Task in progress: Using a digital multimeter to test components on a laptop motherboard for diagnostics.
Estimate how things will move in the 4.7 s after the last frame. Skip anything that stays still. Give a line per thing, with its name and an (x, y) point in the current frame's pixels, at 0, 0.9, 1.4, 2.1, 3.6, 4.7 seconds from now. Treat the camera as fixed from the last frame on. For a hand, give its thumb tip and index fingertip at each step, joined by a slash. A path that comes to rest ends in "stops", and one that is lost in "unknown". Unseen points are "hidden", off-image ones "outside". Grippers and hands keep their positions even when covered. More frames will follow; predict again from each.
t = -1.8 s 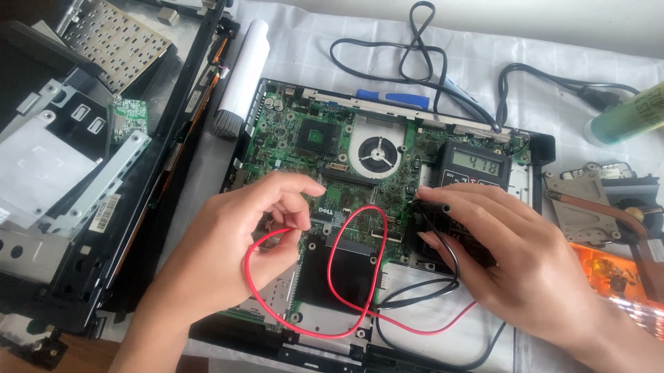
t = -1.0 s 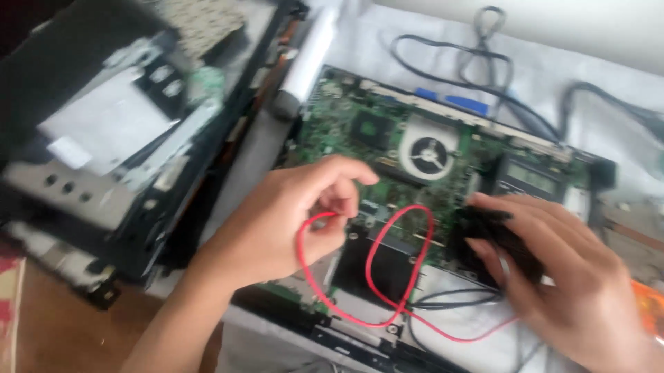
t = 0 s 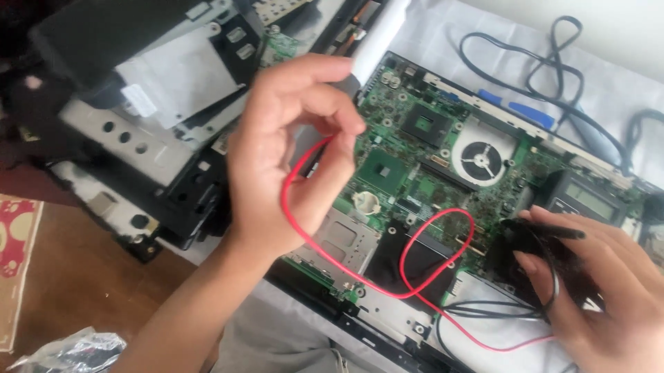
red multimeter probe with lead: (323, 142) (354, 134) (348, 135) (349, 136) stops
left hand: (348, 131)/(344, 73) (376, 133)/(381, 124) (364, 138)/(372, 126) (364, 139)/(374, 123) (362, 139)/(373, 120) (368, 144)/(376, 118)

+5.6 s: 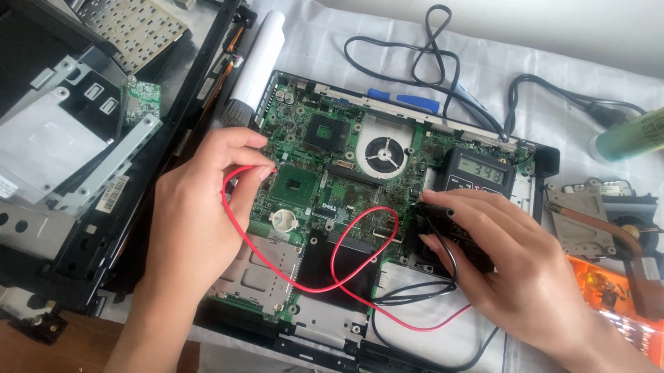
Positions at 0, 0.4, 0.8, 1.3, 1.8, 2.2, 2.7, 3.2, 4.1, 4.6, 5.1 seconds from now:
red multimeter probe with lead: (247, 168) (247, 168) (247, 167) (247, 168) (245, 167) (230, 172) (227, 182) (225, 184) stops
black multimeter probe with lead: (435, 210) (444, 211) (457, 197) (443, 211) (444, 212) (447, 211) (448, 211) (448, 211) (446, 211) stops
left hand: (264, 167)/(260, 143) (264, 167)/(260, 143) (265, 166)/(259, 143) (263, 166)/(260, 144) (260, 165)/(256, 140) (245, 171)/(249, 142) (238, 182)/(251, 160) (242, 183)/(247, 163) (241, 182)/(240, 166) (244, 187)/(246, 162) (246, 186)/(246, 160)
right hand: (433, 242)/(429, 200) (450, 223)/(434, 204) (461, 209)/(443, 200) (446, 225)/(433, 202) (452, 226)/(438, 203) (448, 230)/(437, 203) (445, 231)/(436, 203) stops

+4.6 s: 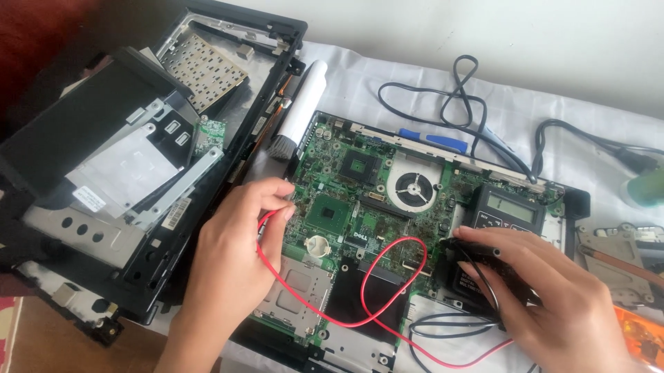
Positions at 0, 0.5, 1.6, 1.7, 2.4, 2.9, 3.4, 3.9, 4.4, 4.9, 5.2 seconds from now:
left hand: (285, 214)/(289, 191) (287, 213)/(289, 190) (290, 211)/(288, 180) (289, 209)/(289, 179) (289, 214)/(293, 184) (286, 213)/(290, 190) (285, 214)/(290, 193) (285, 214)/(290, 194) (284, 216)/(287, 204) (283, 218)/(290, 208) (280, 219)/(289, 216)

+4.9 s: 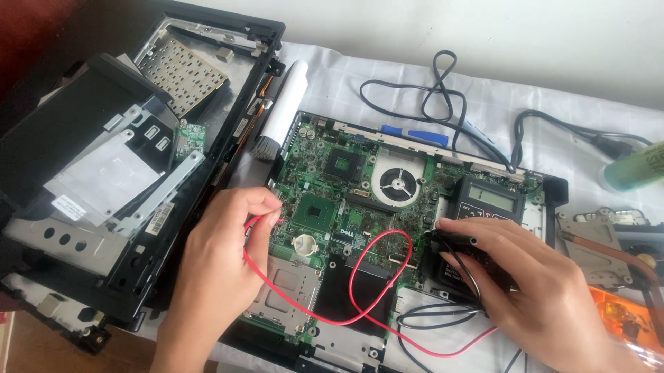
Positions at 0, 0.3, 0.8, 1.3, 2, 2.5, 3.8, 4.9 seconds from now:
left hand: (268, 218)/(274, 208) (265, 220)/(273, 217) (266, 216)/(273, 213) (270, 220)/(271, 212) (270, 218)/(275, 207) (273, 223)/(280, 209) (271, 222)/(266, 226) (272, 221)/(266, 221)

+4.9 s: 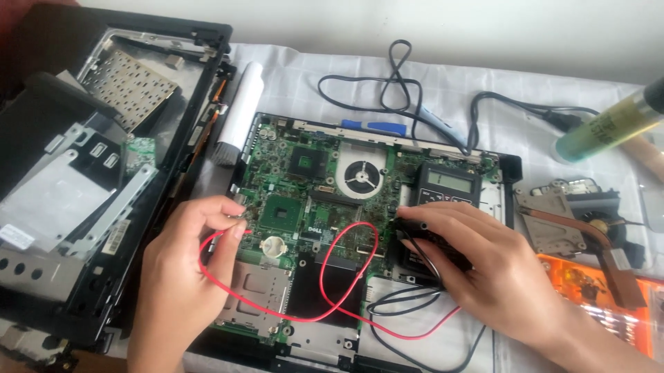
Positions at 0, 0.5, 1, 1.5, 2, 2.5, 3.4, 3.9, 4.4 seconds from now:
red multimeter probe with lead: (218, 234) (220, 233) (218, 233) (306, 200) (379, 144) (371, 156) stops
left hand: (235, 228)/(230, 228) (235, 226)/(231, 221) (236, 227)/(230, 226) (327, 216)/(322, 182) (406, 157)/(399, 154) (396, 167)/(390, 165) (391, 168)/(390, 166) stops

